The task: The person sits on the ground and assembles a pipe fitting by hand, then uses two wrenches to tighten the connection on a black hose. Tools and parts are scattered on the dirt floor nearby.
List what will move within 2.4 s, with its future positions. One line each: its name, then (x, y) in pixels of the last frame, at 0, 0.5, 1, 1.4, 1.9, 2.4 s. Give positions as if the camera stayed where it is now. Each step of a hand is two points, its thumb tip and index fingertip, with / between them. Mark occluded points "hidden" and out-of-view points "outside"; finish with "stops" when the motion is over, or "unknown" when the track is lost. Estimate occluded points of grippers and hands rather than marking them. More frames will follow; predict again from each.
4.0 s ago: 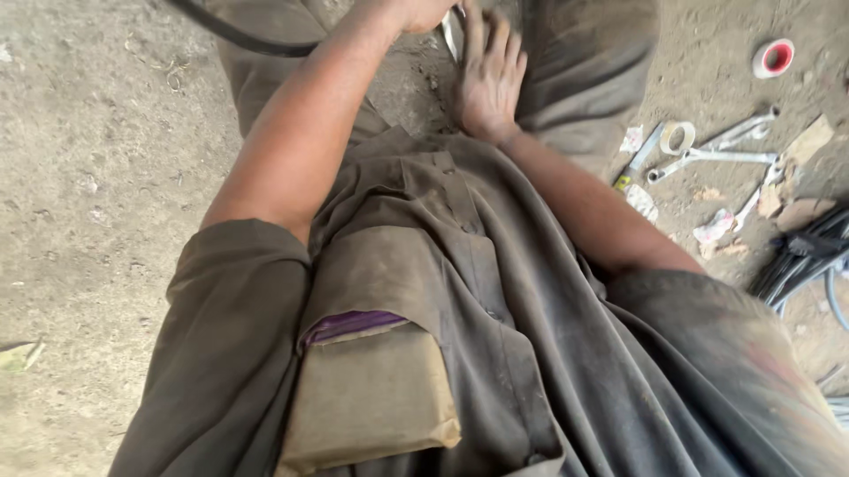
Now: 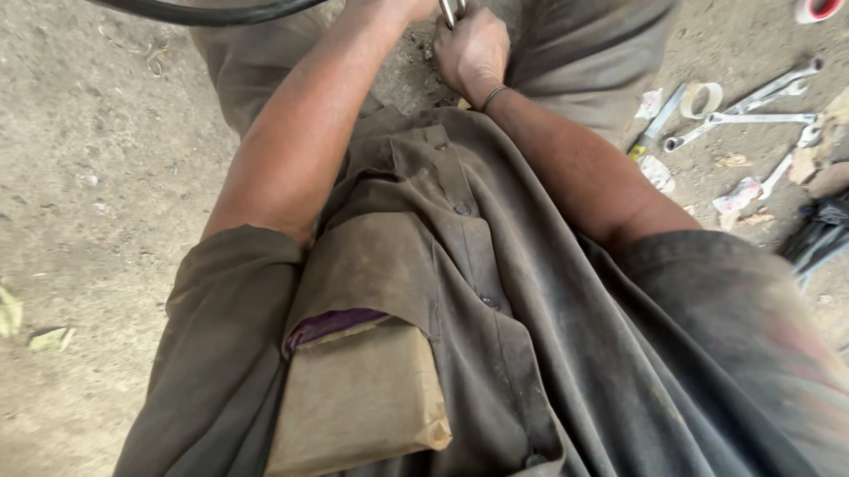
silver open-end wrench: (447, 13) (449, 21) (422, 22) (411, 37) (445, 62) (431, 76)
darker steel wrench: (462, 8) (446, 10) (430, 13) (429, 30) (425, 60) (404, 56)
right hand: (442, 15)/(456, 21) (446, 19)/(461, 29) (450, 46)/outside (438, 79)/(441, 72) (446, 101)/(452, 99) (426, 70)/(429, 87)

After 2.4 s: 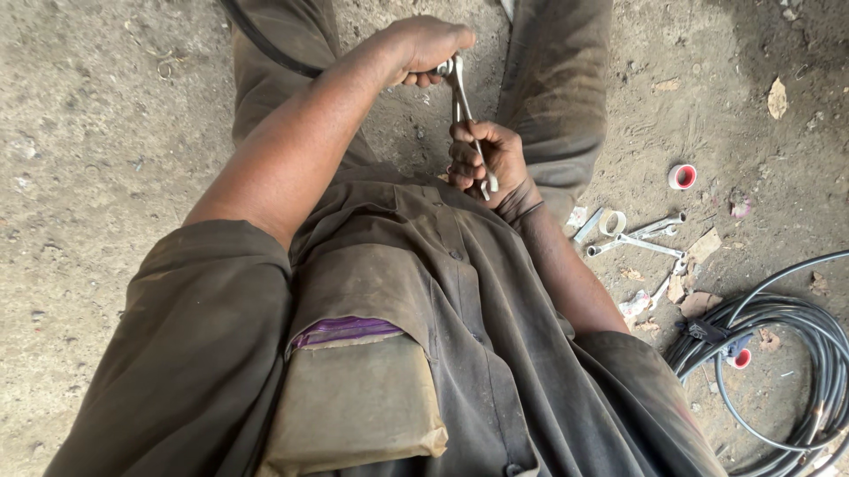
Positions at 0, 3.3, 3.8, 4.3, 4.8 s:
black hose with metal fitting: (272, 52) (287, 38) (183, 18) (199, 17) (191, 50)
silver open-end wrench: (474, 130) (455, 120) (482, 97) (458, 107) (449, 109)
darker steel wrench: (456, 109) (469, 111) (461, 96) (462, 88) (460, 101)
left hand: (468, 38)/(451, 68) (484, 89)/(457, 78) (434, 32)/(430, 56) (479, 35)/(436, 43) (467, 84)/(457, 88)
right hand: (470, 125)/(470, 138) (450, 139)/(479, 107) (473, 110)/(480, 112) (461, 129)/(463, 124) (456, 141)/(460, 133)

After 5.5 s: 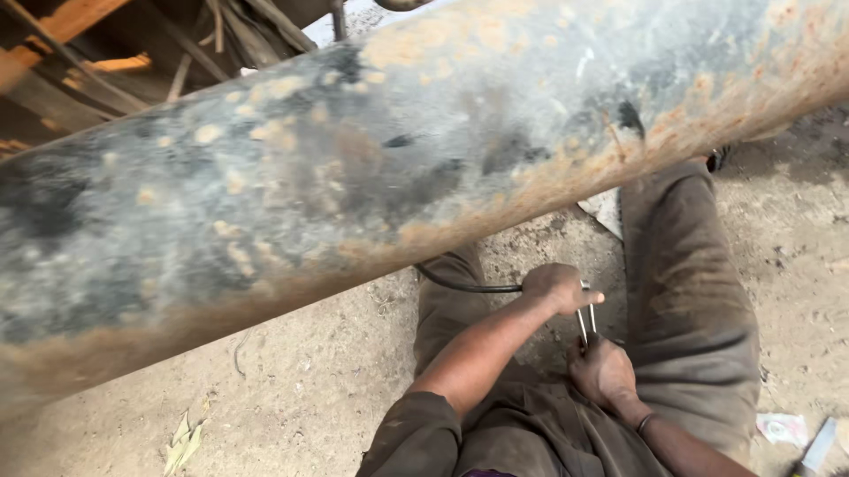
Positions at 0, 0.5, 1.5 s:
black hose with metal fitting: (462, 286) (470, 287) (405, 307)
silver open-end wrench: (581, 327) (591, 327) (562, 340)
darker steel wrench: (593, 321) (602, 319) (574, 330)
left hand: (604, 303)/(572, 296) (611, 300)/(576, 295) (588, 315)/(558, 304)

